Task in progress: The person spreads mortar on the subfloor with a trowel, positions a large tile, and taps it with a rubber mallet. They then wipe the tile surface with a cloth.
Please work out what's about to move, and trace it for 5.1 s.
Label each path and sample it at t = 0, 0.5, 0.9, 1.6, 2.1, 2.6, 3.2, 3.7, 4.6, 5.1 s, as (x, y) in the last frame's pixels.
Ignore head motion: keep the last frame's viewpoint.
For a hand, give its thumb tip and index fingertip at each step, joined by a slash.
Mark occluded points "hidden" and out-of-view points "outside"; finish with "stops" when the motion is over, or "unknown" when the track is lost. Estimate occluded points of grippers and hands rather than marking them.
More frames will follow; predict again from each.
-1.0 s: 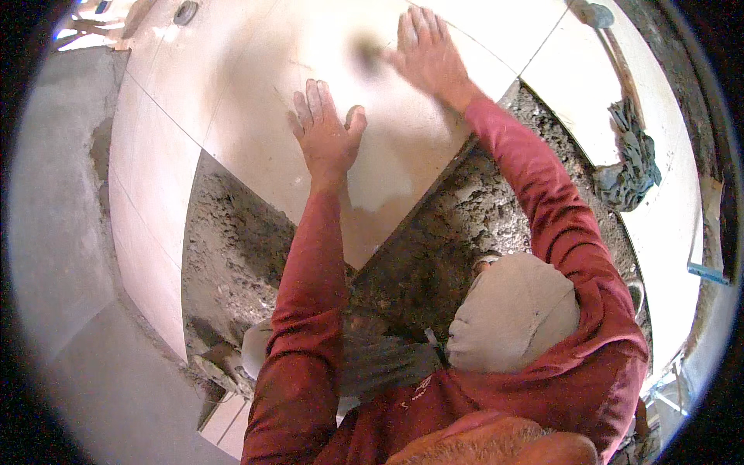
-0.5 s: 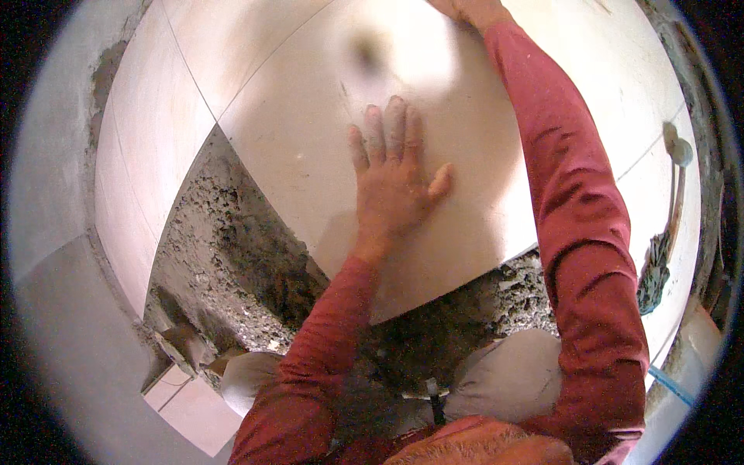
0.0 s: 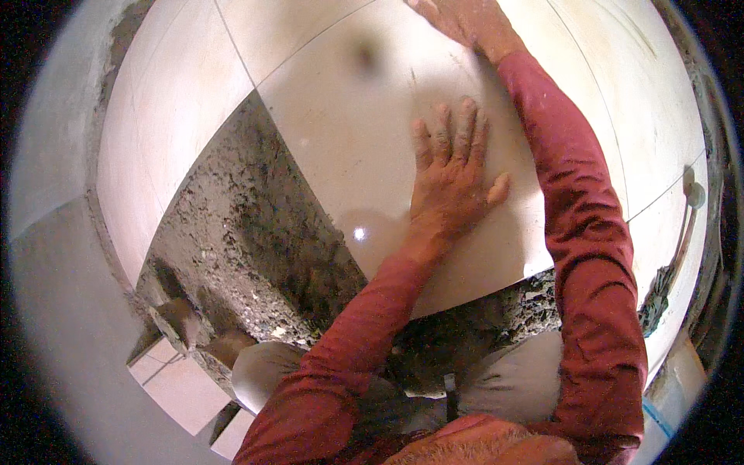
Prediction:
rubber mallet with wooden handle: (689, 221) (689, 221) (689, 221) (689, 221) (678, 219) (691, 190) (624, 123) (586, 96) (590, 98) (687, 176)
left hand: (505, 180)/(481, 115) (485, 173)/(460, 122) (489, 167)/(470, 108) (476, 147)/(461, 98) (624, 224)/(637, 188) (517, 128)/(487, 47) (518, 127)/(474, 83) (514, 122)/(474, 67) (515, 122)/(471, 49) (519, 120)/(475, 47)
right hand: outside (334, 51)/(342, 17) (513, 0)/outside (602, 201)/(612, 187) (666, 253)/(679, 244) (683, 225)/(681, 218) (622, 175)/(629, 171) (594, 170)/(601, 164) (612, 172)/(612, 164) (676, 242)/(684, 235)

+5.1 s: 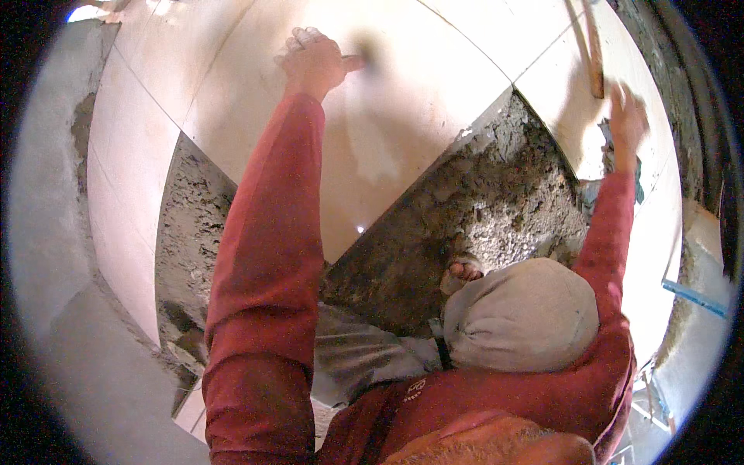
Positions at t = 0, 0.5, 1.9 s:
crumpled dark grey-green cloth: (608, 160) (599, 111) hidden
right hand: (611, 93)/(619, 84) (630, 88)/(637, 82) outside

